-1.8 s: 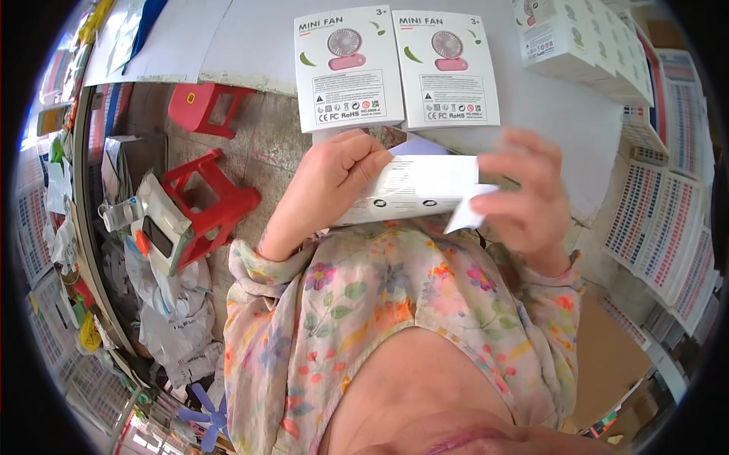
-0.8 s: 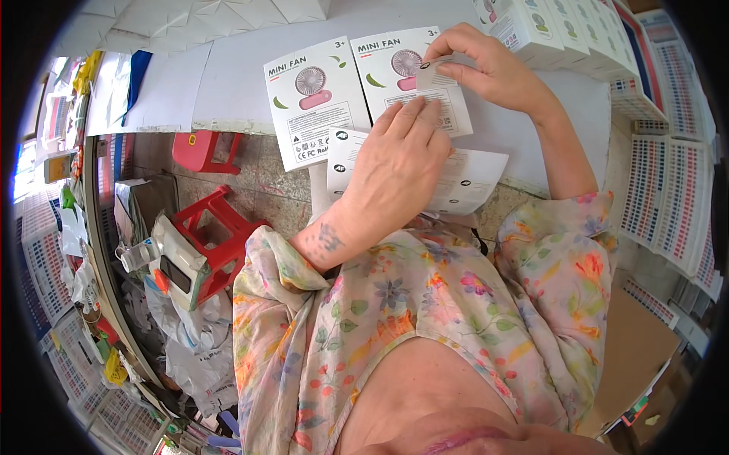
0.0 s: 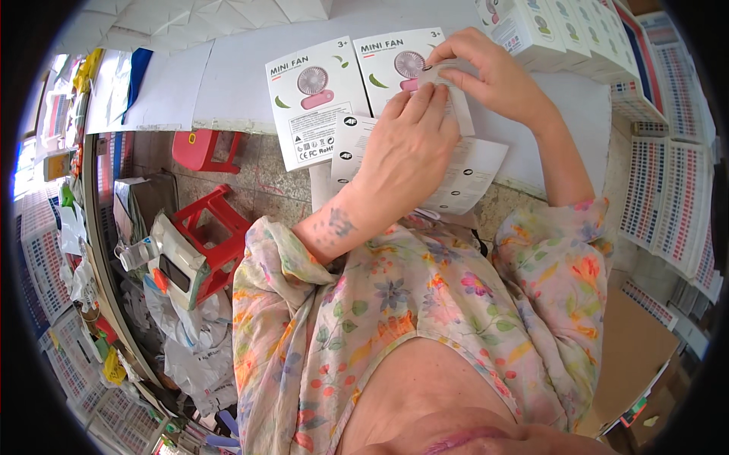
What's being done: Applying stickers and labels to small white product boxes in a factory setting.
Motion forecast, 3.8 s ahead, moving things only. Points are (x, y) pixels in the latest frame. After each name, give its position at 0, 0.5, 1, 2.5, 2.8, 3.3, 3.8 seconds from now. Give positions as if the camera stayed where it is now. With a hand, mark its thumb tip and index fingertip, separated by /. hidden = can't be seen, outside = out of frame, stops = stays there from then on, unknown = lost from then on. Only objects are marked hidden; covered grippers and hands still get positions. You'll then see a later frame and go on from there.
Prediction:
white sticker sheet: (453, 171) (454, 169) (424, 150) (396, 178) (389, 177) (391, 168) (391, 164)
small white label sticker: hidden hidden hidden (373, 72) (349, 83) stops
left hand: (443, 138)/(437, 125) (440, 124)/(441, 113) (398, 126)/(393, 122) (372, 161)/(364, 150) (364, 163)/(356, 159) (364, 163)/(357, 152) (367, 146)/(354, 142)
right hand: (448, 76)/(436, 65) (454, 102)/(435, 71) (462, 133)/(441, 100) (392, 70)/(391, 56) (359, 80)/(357, 68) (362, 78)/(362, 68) (363, 80)/(363, 70)

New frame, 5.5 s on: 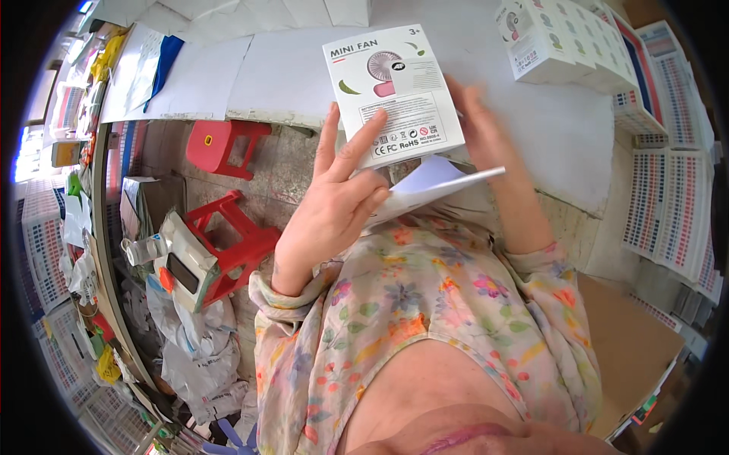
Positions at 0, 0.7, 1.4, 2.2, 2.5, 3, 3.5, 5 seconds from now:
white sticker sheet: (427, 191) (428, 200) (483, 204) (590, 146) (584, 179) (448, 189) (430, 172) (420, 172)
white mini fan box: (416, 159) (463, 63) (517, 74) (640, 70) (637, 76) hidden hidden hidden
white mini fan box: (391, 93) (413, 74) (453, 78) (620, 38) stops
white mini fan box: hidden outside outside outside outside outside outside (369, 64)
small white label sticker: (416, 75) (400, 66) hidden hidden hidden hidden hidden hidden
left hand: (381, 192)/(370, 194) (402, 168)/(401, 175) (451, 191)/(450, 194) (629, 88)/(628, 83) (607, 147)/(601, 142) (419, 171)/(410, 180) (391, 153)/(388, 163) (394, 128)/(387, 128)
right hand: (462, 91)/(428, 80) (465, 97)/(475, 54) (527, 128)/(524, 91) (659, 68)/(637, 52) (689, 108)/(682, 92) (357, 5)/outside (351, 7)/outside unknown

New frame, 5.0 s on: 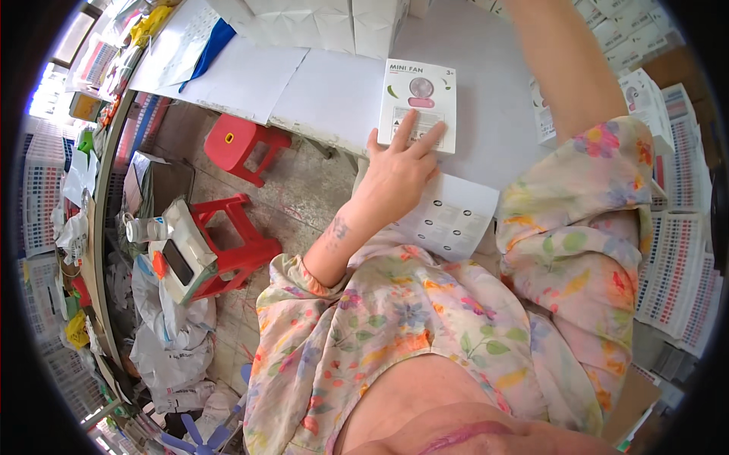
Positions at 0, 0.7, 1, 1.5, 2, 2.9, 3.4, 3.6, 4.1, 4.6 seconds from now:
white sticker sheet: (444, 214) (447, 219) (447, 229) (459, 230) (459, 224) (469, 211) (460, 227) (455, 234) (450, 240) (508, 216)
white mini fan box: (418, 105) (415, 113) (412, 123) stops
white mini fan box: hidden (505, 29) (485, 126) stops
small white label sticker: hidden hidden hidden hidden hidden hidden (431, 192) (433, 201) (489, 237) (492, 123)
left hand: (429, 169)/(422, 167) (426, 181)/(416, 178) (418, 197)/(409, 196) (441, 206)/(436, 203) (445, 203)/(437, 201) (434, 192)/(425, 192) (434, 205)/(439, 197) (434, 203)/(444, 203) (451, 225)/(454, 222) (484, 197)/(483, 189)
right hand: outside (549, 29)/(548, 4) (523, 149)/(517, 121) (499, 209)/(494, 189) (489, 202)/(479, 180) (479, 226)/(484, 226) (454, 223)/(449, 200) (457, 233)/(453, 211) (483, 244)/(487, 232) (505, 121)/(514, 77)

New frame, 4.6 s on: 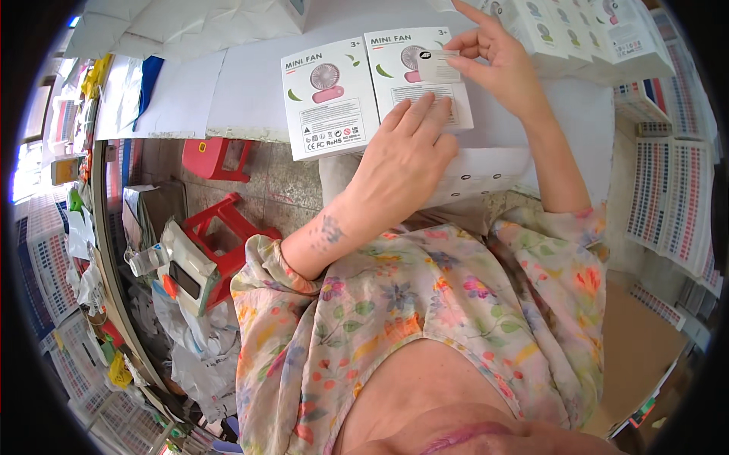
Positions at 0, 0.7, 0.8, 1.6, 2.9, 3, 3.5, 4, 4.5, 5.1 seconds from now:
white sticker sheet: (473, 173) (473, 172) (474, 171) (456, 165) (420, 162) (417, 162) (412, 161) (398, 162) (393, 168) (384, 192)
white mini fan box: (329, 97) (329, 97) (329, 97) (329, 97) (329, 97) (329, 97) (329, 97) (329, 97) (331, 101) (376, 142)
white mini fan box: (417, 77) (417, 77) (417, 77) (417, 77) (417, 77) (417, 77) (417, 77) (425, 75) (453, 38) (318, 90)
small white label sticker: (439, 66) (444, 68) (445, 67) hidden hidden hidden hidden hidden (490, 21) (338, 59)
left hand: (439, 157)/(437, 147) (441, 150)/(439, 140) (443, 147)/(441, 136) (444, 117)/(446, 105) unknown
right hand: (453, 60)/(455, 8) (463, 71)/(472, 12) (464, 70)/(474, 14) (462, 74)/(470, 26) (374, 73)/(372, 65) (374, 73)/(372, 65) (365, 69)/(362, 23) (432, 53)/(451, 24) (487, 46)/(479, 21) (390, 95)/(376, 81)

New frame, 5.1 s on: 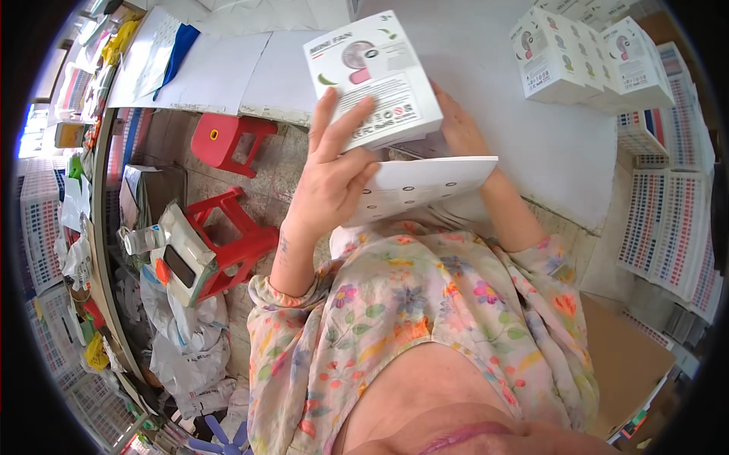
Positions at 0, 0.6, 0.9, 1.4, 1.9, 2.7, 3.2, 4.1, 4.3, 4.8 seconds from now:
white sticker sheet: (419, 187) (445, 197) (503, 203) (603, 167) (555, 196) (409, 120) (402, 128) (426, 170) (445, 165) (455, 169)
white mini fan box: (412, 141) (462, 60) (562, 50) (644, 54) (663, 79) hidden hidden hidden hidden hidden
white mini fan box: (371, 82) (413, 76) (494, 49) (605, 43) (612, 54) stops
white mini fan box: hidden hidden hidden outside outside outside (376, 1) (371, 85) stops
white mini fan box: hidden hidden hidden hidden hidden hidden (446, 7) (450, 77) stops
left hand: (374, 165)/(367, 166) (415, 167)/(415, 172) (490, 168)/(490, 167) (614, 105)/(611, 103) (524, 155)/(512, 157) (358, 57)/(354, 58) (392, 54)/(386, 54) (387, 150)/(381, 149) (404, 162)/(397, 152) (414, 192)/(428, 144)
right hand: (428, 100)/(414, 87) (460, 127)/(465, 68) (534, 109)/(558, 54) (630, 74)/(639, 46) (586, 16)/outside outside (466, 21)/(473, 1) (494, 108)/(492, 84) (497, 146)/(491, 113) (513, 141)/(515, 115)

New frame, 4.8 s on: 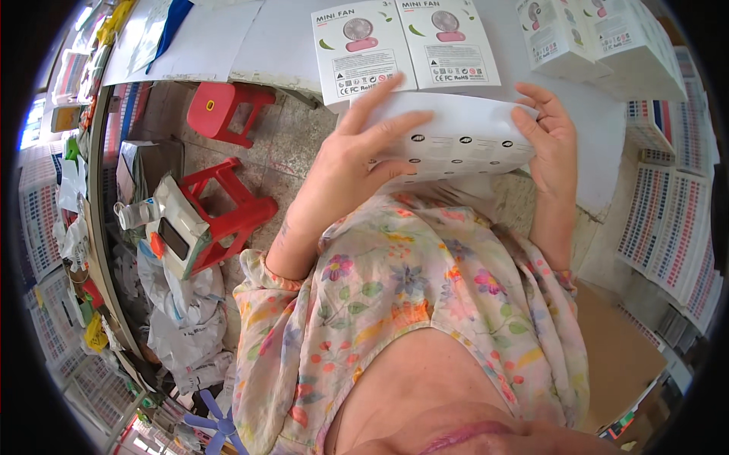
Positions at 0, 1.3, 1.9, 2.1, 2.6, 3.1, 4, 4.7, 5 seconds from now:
white sticker sheet: (450, 136) (435, 160) (423, 158) (422, 156) (424, 159) (419, 164) (482, 152) (483, 145) (484, 140)
small white label sticker: hidden hidden hidden hidden (409, 99) (411, 115) (465, 33) stops
left hand: (405, 159)/(421, 107) (418, 149)/(412, 144) (404, 135)/(396, 135) (402, 133)/(396, 134) (422, 137)/(413, 134) (398, 129)/(397, 130) (470, 114)/(468, 104) (469, 102)/(468, 93) (470, 93)/(469, 84)
right hand: (514, 111)/(517, 85) (474, 145)/(472, 130) (475, 134)/(467, 125) (474, 130)/(473, 117) (457, 134)/(443, 98) (459, 135)/(439, 111) (479, 31)/outside (477, 31)/outside (478, 31)/outside

